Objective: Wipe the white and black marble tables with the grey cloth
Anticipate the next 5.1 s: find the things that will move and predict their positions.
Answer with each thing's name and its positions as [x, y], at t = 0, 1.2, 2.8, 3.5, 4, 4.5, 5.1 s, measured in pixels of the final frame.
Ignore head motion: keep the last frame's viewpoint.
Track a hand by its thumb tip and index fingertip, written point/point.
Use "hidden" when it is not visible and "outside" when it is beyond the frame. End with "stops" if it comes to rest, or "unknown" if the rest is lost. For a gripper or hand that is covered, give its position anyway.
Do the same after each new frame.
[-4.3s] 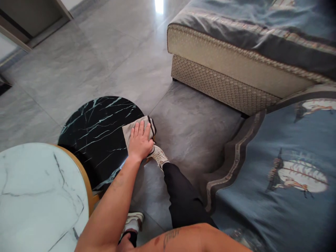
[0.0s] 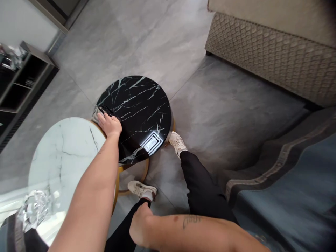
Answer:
grey cloth with black trim: [102, 116] [125, 154] [156, 134] [156, 140] [133, 163] [101, 193] [98, 192]
left hand: [112, 117]/[104, 113] [144, 149]/[131, 143] [170, 137]/[154, 123] [161, 147]/[162, 131] unknown

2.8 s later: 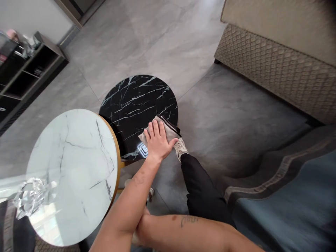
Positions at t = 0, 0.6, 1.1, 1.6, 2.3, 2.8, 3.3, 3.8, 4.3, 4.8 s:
grey cloth with black trim: [162, 133] [161, 139] [138, 158] [107, 183] [101, 182] [98, 182] [95, 180] [101, 178] [101, 175] [69, 227]
left hand: [175, 138]/[160, 122] [165, 146]/[167, 131] unknown

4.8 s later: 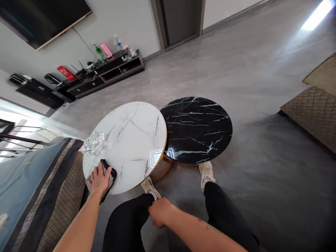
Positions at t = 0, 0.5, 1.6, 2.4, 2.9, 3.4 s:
grey cloth with black trim: [102, 178] [139, 154] [139, 165] [139, 165] [141, 166] [88, 202]
left hand: [110, 166]/[102, 163] [148, 147]/[140, 140] outside [156, 235]/[151, 237] [129, 236]/[129, 228] outside/[95, 248]
right hand: [157, 224]/[155, 217] [157, 224]/[155, 215] outside/[229, 232] [136, 166]/[127, 156] [135, 171]/[135, 161] [74, 234]/[83, 209]

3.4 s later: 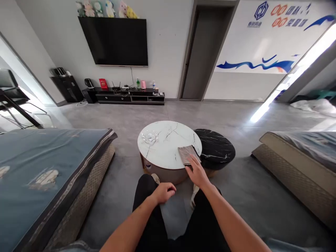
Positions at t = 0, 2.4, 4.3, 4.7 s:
grey cloth with black trim: [188, 155] [192, 174] [159, 168] [183, 159]
round white marble table: [170, 144] [170, 155] [165, 155] [165, 155]
round black marble table: [214, 146] hidden [215, 153] [215, 153]
left hand: [174, 194]/[176, 192] [173, 184]/[170, 183] unknown

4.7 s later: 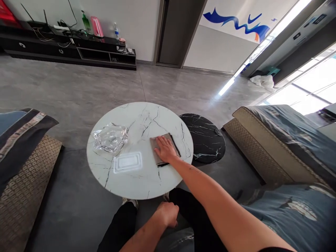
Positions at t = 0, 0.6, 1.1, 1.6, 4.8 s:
grey cloth with black trim: [165, 149] [181, 158] [127, 171] [164, 161] [145, 180]
left hand: [176, 226]/[176, 215] [180, 234]/[178, 219] unknown
right hand: [155, 149]/[157, 139] [170, 156]/[174, 147] [110, 179]/[113, 162] [152, 164]/[152, 153] [137, 207]/[125, 190]

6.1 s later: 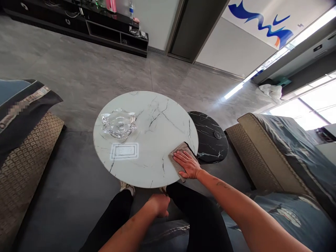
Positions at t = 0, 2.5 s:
grey cloth with black trim: [183, 160] [151, 101]
right hand: [178, 173]/[173, 157] [141, 101]/[143, 94]

